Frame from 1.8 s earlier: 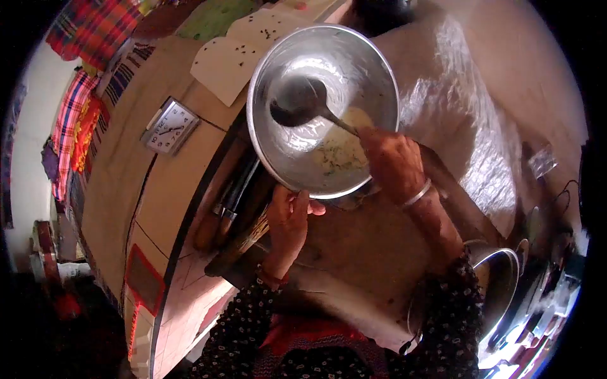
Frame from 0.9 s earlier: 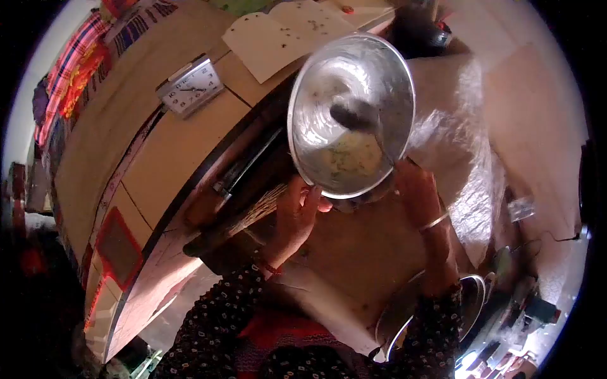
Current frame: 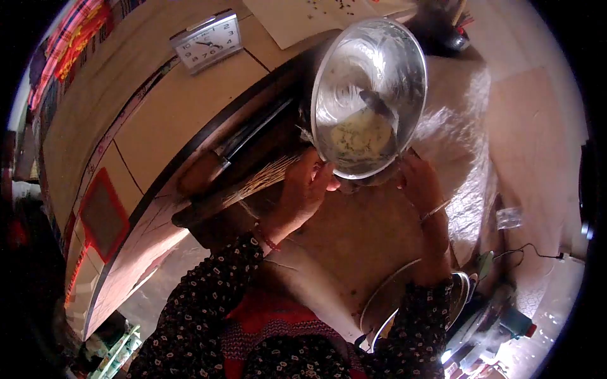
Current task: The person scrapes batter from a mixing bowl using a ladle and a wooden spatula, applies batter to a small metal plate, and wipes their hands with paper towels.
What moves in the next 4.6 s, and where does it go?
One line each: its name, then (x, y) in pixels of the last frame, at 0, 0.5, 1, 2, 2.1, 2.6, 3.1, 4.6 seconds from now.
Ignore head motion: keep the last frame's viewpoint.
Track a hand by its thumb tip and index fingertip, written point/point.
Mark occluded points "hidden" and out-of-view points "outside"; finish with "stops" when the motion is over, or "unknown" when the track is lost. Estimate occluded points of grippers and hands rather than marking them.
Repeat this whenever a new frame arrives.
metal ladle: (393, 123) (389, 139) (365, 142) (364, 133) (372, 148) (385, 161) (382, 168) (387, 174)
left hand: (332, 164)/(333, 162) (331, 165)/(331, 159) (331, 164)/(331, 159) (332, 163)/(333, 154) (332, 163)/(332, 156) (323, 181)/(320, 173) (322, 211)/(323, 196) (327, 214)/(333, 200)
right hand: (400, 172)/(397, 166) (404, 177)/(402, 175) (390, 181)/(386, 171) (397, 167)/(398, 153) (402, 175)/(400, 167) (386, 192)/(389, 182) (385, 195)/(390, 185) (414, 163)/(415, 162)

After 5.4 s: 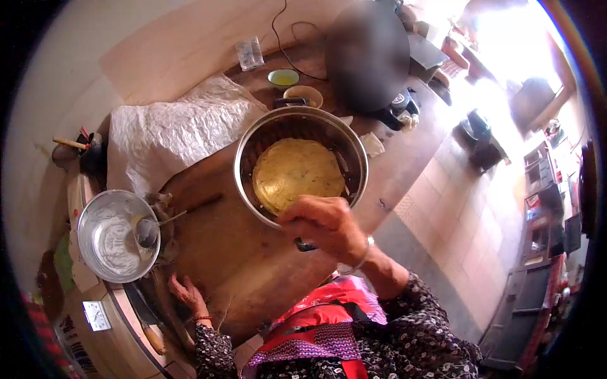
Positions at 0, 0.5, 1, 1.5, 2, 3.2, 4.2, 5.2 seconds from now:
crumpled white paper towel: (372, 144) (372, 144) (372, 144) (367, 142) (366, 146) (380, 175) (391, 209) (429, 198)
left hand: (184, 278)/(175, 273) (271, 270)/(252, 268) (292, 261)/(277, 256) (292, 273)/(279, 268) (292, 270)/(279, 265) (297, 253)/(284, 247) (390, 217)/(393, 208) (432, 190)/(433, 190)
right hand: (290, 228)/(290, 221) (388, 171)/(385, 168) (358, 143)/(358, 129) (367, 143)/(368, 128) (373, 152)/(370, 141) (391, 163)/(388, 166) (406, 237)/(400, 223) (445, 215)/(438, 211)

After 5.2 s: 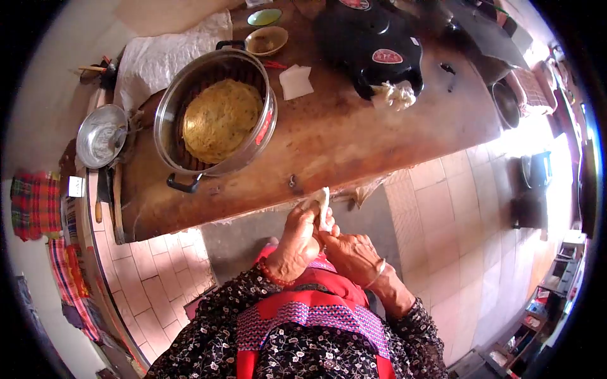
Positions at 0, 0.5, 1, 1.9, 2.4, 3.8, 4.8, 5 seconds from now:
crumpled white paper towel: (324, 208) (341, 205) (331, 110) (336, 105) (325, 130) stops
wooden spatula: hidden hidden hidden (410, 9) (410, 9) (412, 11) (463, 26) (467, 49)
left hand: (320, 199)/(326, 200) (332, 203)/(342, 192) (326, 102)/(321, 93) (343, 113)/(347, 107) (392, 148)/(391, 148) (416, 11)/(412, 14) (413, 12)/(407, 18) (406, 12)/(399, 15)
right hand: (333, 247)/(325, 235) (351, 232)/(342, 204) (388, 211)/(391, 190) (419, 220)/(420, 208) (475, 212)/(473, 209) (488, 107)/(485, 102) (476, 39)/(472, 38) (480, 56)/(477, 57)

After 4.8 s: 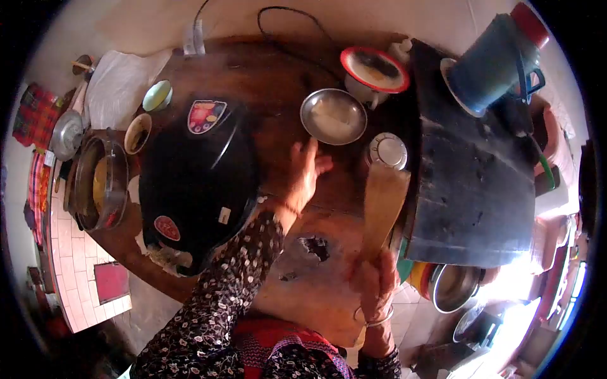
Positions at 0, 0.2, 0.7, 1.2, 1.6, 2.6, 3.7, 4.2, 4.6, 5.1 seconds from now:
wooden spatula: (381, 214) (350, 255) (314, 272) (232, 295) (209, 300) (156, 264) (118, 286) (91, 278) (71, 259) (62, 223)
small metal plate: (334, 117) (334, 115) (289, 180) (206, 264) (195, 264) (139, 232) (97, 268) (80, 280) (65, 275) (65, 269)
left hand: (312, 140)/(311, 143) (326, 127)/(321, 125) (260, 217)/(227, 175) (209, 292)/(169, 258) (208, 296)/(171, 269) (143, 263)/(124, 232) (110, 290)/(105, 272) (95, 300)/(89, 293) (73, 290)/(71, 283) (69, 283)/(70, 279)
right hand: (364, 263)/(365, 252) (354, 286)/(353, 280) (323, 315)/(315, 306) (239, 335)/(229, 325) (222, 341)/(209, 331) (162, 303)/(160, 302) (129, 317)/(127, 312) (94, 307)/(95, 296) (69, 277)/(74, 270) (60, 242)/(65, 238)

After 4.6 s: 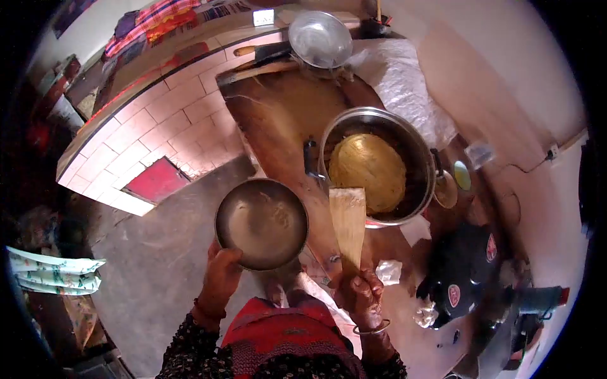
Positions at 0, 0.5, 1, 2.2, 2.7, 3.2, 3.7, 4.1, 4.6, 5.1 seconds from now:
wooden spatula: (349, 239) (316, 140) (305, 133) (297, 154) (263, 121) (288, 79) (318, 66) (332, 58) (348, 60) (351, 68)
small metal plate: (262, 224) (190, 173) (170, 149) (186, 143) (189, 132) (232, 107) (282, 82) (288, 91) (293, 57) (293, 57)
left hand: (235, 251)/(236, 233) (173, 189)/(176, 182) (150, 160)/(156, 156) (166, 144)/(173, 143) (165, 135)/(171, 129) (207, 101)/(215, 102) (262, 80)/(270, 74) (274, 77)/(277, 82) (333, 73)/(334, 78) (336, 83)/(333, 82)
right hand: (357, 278)/(350, 264) (317, 172)/(315, 172) (292, 160)/(293, 160) (289, 177)/(290, 176) (253, 136)/(257, 138) (285, 89)/(281, 98) (312, 72)/(304, 79) (321, 65)/(319, 69) (331, 67)/(332, 69) (332, 73)/(333, 76)

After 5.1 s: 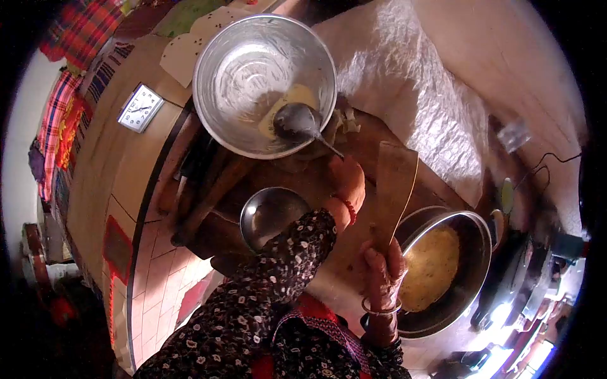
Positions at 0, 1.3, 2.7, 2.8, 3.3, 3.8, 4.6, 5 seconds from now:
metal ladle: (321, 139) (242, 109) (236, 114) (232, 110) (238, 104) (238, 111) (247, 106) (256, 113)
wooden spatula: (393, 199) (299, 92) (319, 81) (325, 81) (294, 79) (312, 81) (309, 83) (282, 106)
left hand: (347, 174)/(341, 173) (234, 154)/(260, 151) (229, 157)/(253, 154) (226, 155)/(251, 149) (232, 150)/(257, 149) (233, 155)/(254, 156) (248, 153)/(261, 148) (260, 159)/(270, 151)
right hand: (371, 249)/(370, 240) (316, 132)/(325, 118) (336, 114)/(343, 100) (339, 114)/(343, 102) (319, 104)/(312, 115) (333, 105)/(330, 116) (318, 128)/(317, 131) (283, 141)/(276, 146)

